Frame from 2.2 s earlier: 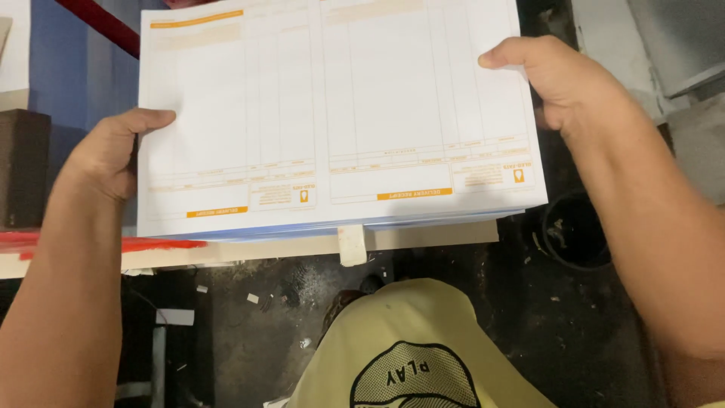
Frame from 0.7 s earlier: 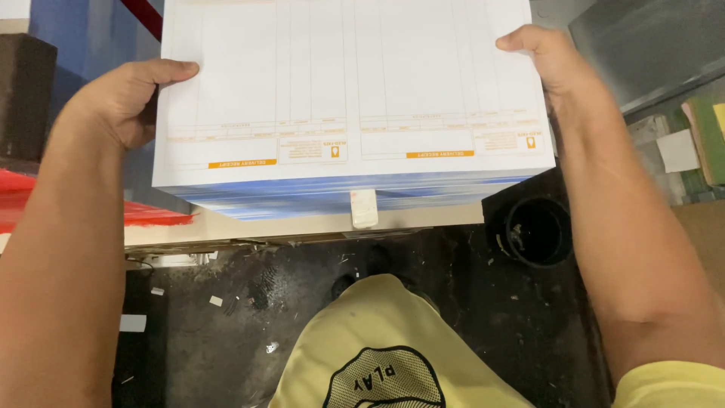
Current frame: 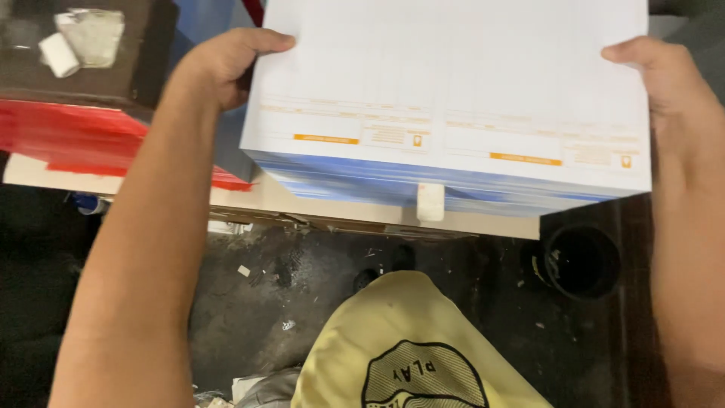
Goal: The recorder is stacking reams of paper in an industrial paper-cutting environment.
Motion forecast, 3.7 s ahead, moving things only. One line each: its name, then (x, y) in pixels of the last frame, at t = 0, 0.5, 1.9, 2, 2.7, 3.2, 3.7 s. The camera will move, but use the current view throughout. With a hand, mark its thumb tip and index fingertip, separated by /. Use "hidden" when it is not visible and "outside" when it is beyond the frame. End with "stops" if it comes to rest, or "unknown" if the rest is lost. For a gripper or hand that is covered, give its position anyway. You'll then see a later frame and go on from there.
ream of delivery receipt sheets: (449, 62) (446, 60) (474, 63) (476, 65) (419, 75) stops
left hand: (289, 39)/(294, 46) (292, 38)/(296, 46) (299, 35)/(309, 42) (301, 35)/(312, 41) (279, 58)/(272, 66) (273, 59)/(267, 69) (273, 59)/(268, 67)
right hand: (609, 52)/(597, 48) (609, 50)/(597, 48) (617, 67)/(607, 51) (618, 67)/(608, 49) (597, 56)/(575, 59) (590, 63)/(567, 65) (591, 65)/(574, 64)

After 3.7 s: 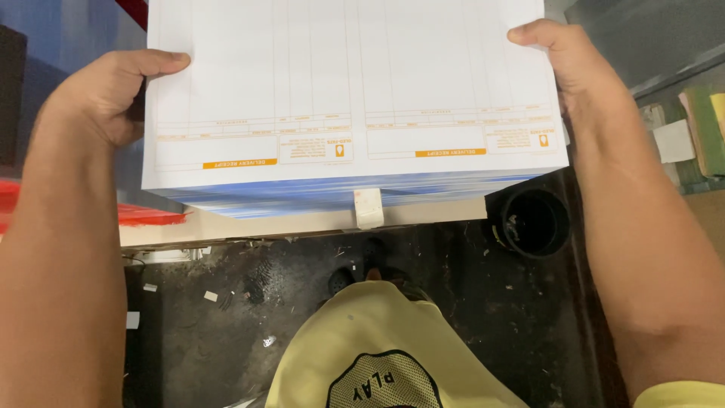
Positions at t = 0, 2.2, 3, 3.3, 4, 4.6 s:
ream of delivery receipt sheets: (349, 66) hidden (358, 54) (362, 59) (355, 46) (359, 45)
left hand: (182, 56)/(182, 65) (279, 174)/(273, 154) (507, 179)/(493, 176) (499, 170)/(487, 175) (504, 169)/(487, 177) (518, 168)/(499, 177)

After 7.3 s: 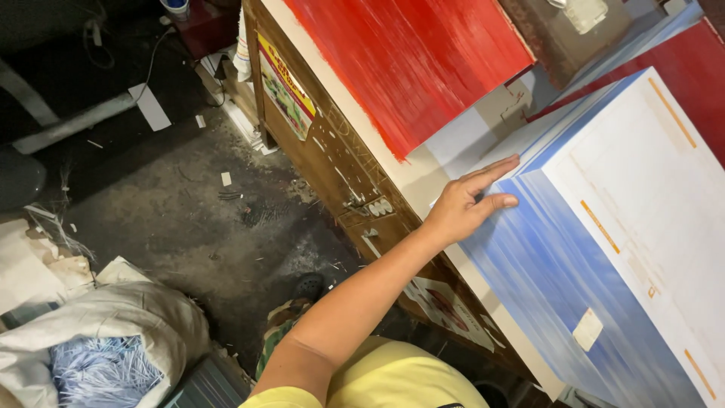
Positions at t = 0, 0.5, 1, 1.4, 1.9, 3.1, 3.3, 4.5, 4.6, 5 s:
ream of delivery receipt sheets: (657, 232) (657, 238) (641, 240) (641, 195) (640, 200) (672, 213) (672, 217) (670, 214) (671, 215) (670, 210)
left hand: (515, 202)/(518, 162) (517, 202)/(520, 163) (528, 158)/(509, 146) (517, 145)/(504, 124) (504, 137)/(498, 132) (530, 229)/(568, 180) (537, 230)/(582, 184) (542, 235)/(589, 186) (542, 235)/(589, 188) (545, 233)/(595, 188)

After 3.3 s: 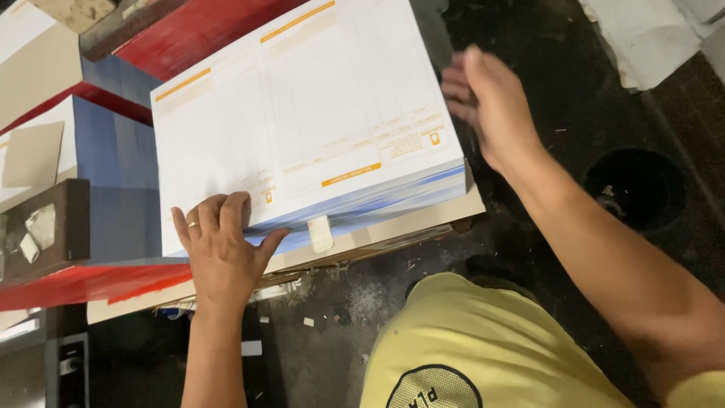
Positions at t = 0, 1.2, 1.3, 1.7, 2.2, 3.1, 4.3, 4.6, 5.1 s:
ream of delivery receipt sheets: (294, 122) (293, 122) (294, 121) (288, 120) (286, 124) (276, 131) (277, 128) stops
right hand: (476, 52)/(454, 58) (431, 178)/(454, 128) (432, 178)/(453, 129) (432, 177)/(448, 139) (434, 177)/(446, 148) (461, 87)/(440, 122) (455, 83)/(455, 109) (454, 85)/(452, 104) (464, 66)/(448, 104)

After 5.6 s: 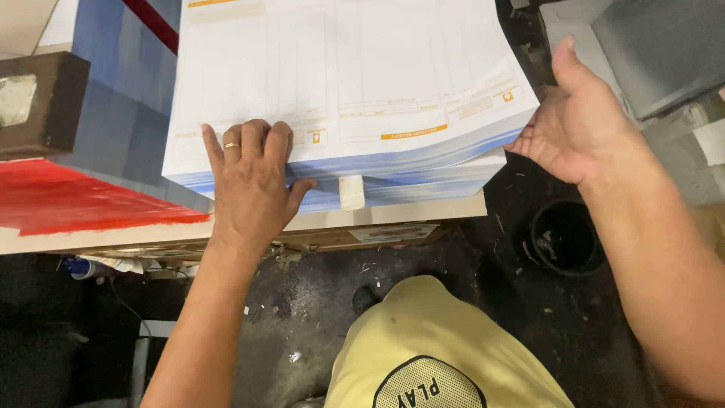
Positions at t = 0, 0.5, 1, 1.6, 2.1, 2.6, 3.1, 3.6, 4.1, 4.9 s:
ream of delivery receipt sheets: (338, 66) (335, 65) (334, 67) (336, 67) (342, 71) (341, 73) (345, 75) (344, 77) (342, 77) (384, 58)
left hand: (310, 186)/(282, 131) (309, 185)/(279, 129) (309, 185)/(278, 127) (368, 231)/(353, 221) (423, 169)/(431, 180) (425, 169)/(429, 180) (428, 169)/(432, 178) (428, 170)/(433, 178) (425, 170)/(432, 178) (308, 196)/(289, 197)
right hand: (570, 36)/(495, 69) (554, 48)/(500, 69) (538, 19)/(492, 63) (508, 52)/(490, 62) (507, 72)/(491, 75) (507, 74)/(489, 76) (509, 74)/(491, 78) (509, 75)/(491, 77) (509, 72)/(494, 76) (537, 76)/(530, 90)

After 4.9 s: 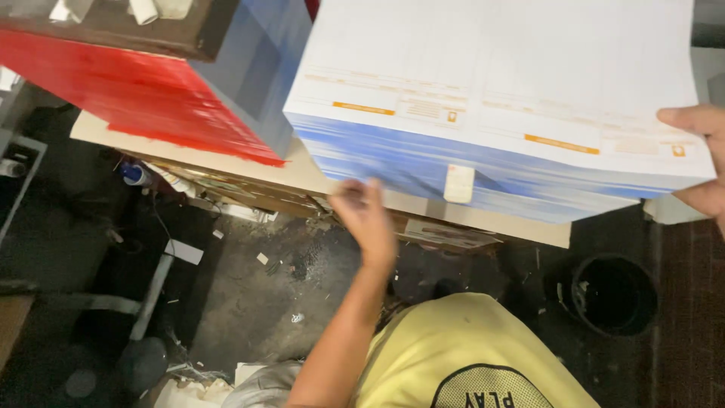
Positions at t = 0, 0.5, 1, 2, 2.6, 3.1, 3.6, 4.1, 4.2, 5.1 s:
ream of delivery receipt sheets: (493, 59) (501, 38) (512, 42) (464, 40) (462, 43) (442, 24) (481, 24) (481, 27) (483, 26) (496, 26)
left hand: (382, 179)/(360, 174) (334, 129)/(315, 100) (326, 122)/(326, 99) (288, 92)/(294, 88) (290, 96)/(294, 97) (275, 71)/(278, 77) (288, 103)/(264, 49) (296, 106)/(278, 66) (298, 104)/(277, 67) (311, 103)/(293, 81)

